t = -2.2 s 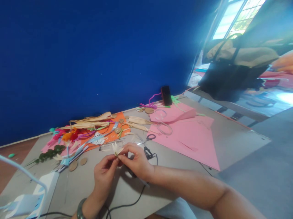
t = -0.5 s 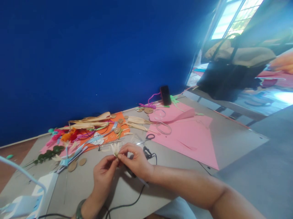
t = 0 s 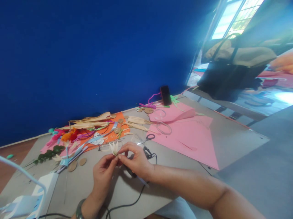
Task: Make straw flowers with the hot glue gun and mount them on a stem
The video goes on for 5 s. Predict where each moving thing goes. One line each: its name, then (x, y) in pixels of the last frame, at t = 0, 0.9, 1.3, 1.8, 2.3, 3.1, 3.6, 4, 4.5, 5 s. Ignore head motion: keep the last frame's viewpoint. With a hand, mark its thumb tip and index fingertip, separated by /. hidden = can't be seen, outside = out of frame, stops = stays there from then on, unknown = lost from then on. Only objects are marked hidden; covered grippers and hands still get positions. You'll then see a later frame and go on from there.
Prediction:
cream straw flower: (114, 150) (109, 148) (110, 145) (108, 149) (108, 150) (108, 153) (103, 151) (86, 140) (85, 139) (95, 141)
left hand: (118, 158)/(116, 157) (115, 155)/(116, 152) (115, 155)/(114, 150) (113, 154)/(112, 153) (113, 155)/(113, 157) (114, 160)/(113, 163) (109, 157)/(108, 159) (92, 144)/(90, 143) (90, 143)/(89, 142) (102, 145)/(102, 145)
right hand: (120, 155)/(119, 155) (119, 154)/(120, 157) (120, 152)/(121, 155) (120, 154)/(121, 155) (120, 154)/(120, 156) (120, 158)/(121, 160) (122, 151)/(122, 149) (129, 128)/(128, 128) (105, 150)/(105, 151) (113, 139)/(116, 140)

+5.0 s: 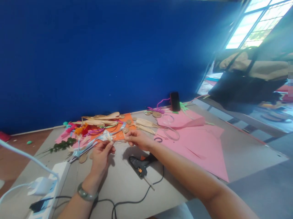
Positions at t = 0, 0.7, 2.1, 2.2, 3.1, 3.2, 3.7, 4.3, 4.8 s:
cream straw flower: (107, 137) (113, 140) (118, 143) stops
left hand: (113, 141)/(113, 141) (118, 145)/(117, 146) (121, 148)/(120, 149) (121, 147)/(120, 149) (121, 147)/(122, 147) (121, 148)/(122, 147) (121, 149)/(120, 149) (122, 150)/(121, 151) (122, 150)/(119, 149)
right hand: (125, 138)/(126, 139) (129, 136)/(125, 134) (128, 140)/(127, 127) (127, 141)/(126, 127) (128, 142)/(128, 144) (128, 140)/(128, 144) (125, 141)/(126, 145) (124, 144)/(125, 146) (123, 144)/(124, 148)

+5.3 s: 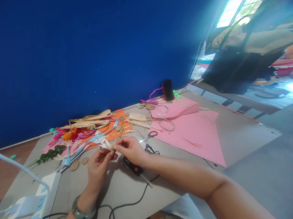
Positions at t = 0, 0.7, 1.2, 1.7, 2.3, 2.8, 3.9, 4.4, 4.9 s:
black hot glue gun: (134, 167) (134, 167) (134, 167) (134, 167) (134, 167) (133, 165) (124, 143) stops
left hand: (113, 151)/(111, 151) (112, 152)/(112, 150) (112, 152)/(112, 151) (113, 152)/(113, 151) (113, 152)/(113, 152) (109, 146)/(108, 147) (112, 146)/(114, 147) stops
right hand: (113, 146)/(115, 148) (114, 146)/(114, 148) (113, 146)/(114, 150) (112, 147)/(114, 150) (113, 146)/(115, 148) (148, 163)/(142, 159) (121, 149)/(122, 150) (122, 148)/(127, 153) (122, 149)/(124, 149)

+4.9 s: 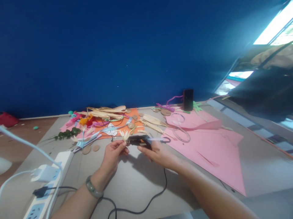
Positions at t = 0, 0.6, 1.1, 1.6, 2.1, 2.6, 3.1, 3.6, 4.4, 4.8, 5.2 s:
cream straw flower: (125, 137) (125, 137) (125, 137) (125, 137) (125, 137) (126, 137) (124, 137) (124, 137) (123, 136) (128, 142) (130, 143)
black hot glue gun: (140, 141) (140, 141) (140, 141) (140, 141) (140, 143) (141, 140) (143, 140) (140, 145) (150, 151) (171, 157) (171, 157)
left hand: (126, 142)/(127, 144) (127, 142)/(127, 144) (126, 142)/(127, 143) (127, 142)/(128, 144) (127, 142)/(128, 144) (127, 143)/(128, 145) (125, 141)/(126, 143) (126, 142)/(127, 143) (126, 143)/(125, 143) (131, 150)/(129, 152) (132, 150)/(130, 152)
right hand: (138, 146)/(139, 147) (138, 147)/(139, 150) (139, 146)/(138, 147) (139, 146)/(140, 150) (138, 148)/(138, 149) (139, 144)/(139, 145) (143, 145)/(147, 147) (141, 149)/(145, 151) (161, 156)/(156, 152) (142, 148)/(138, 146) (134, 146)/(136, 149)

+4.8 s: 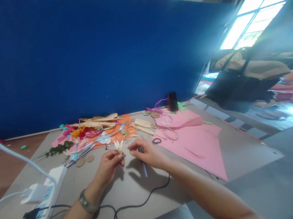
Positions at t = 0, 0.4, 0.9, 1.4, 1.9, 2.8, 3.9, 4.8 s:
cream straw flower: (120, 147) (122, 148) (122, 148) (122, 150) (122, 151) (121, 151) (119, 153) (119, 154)
right hand: (132, 151)/(129, 150) (126, 150)/(127, 152) (126, 151)/(128, 153) (127, 152)/(128, 154) (127, 154)/(128, 156) (127, 154)/(128, 157) (125, 157)/(125, 156) (125, 156)/(125, 156)

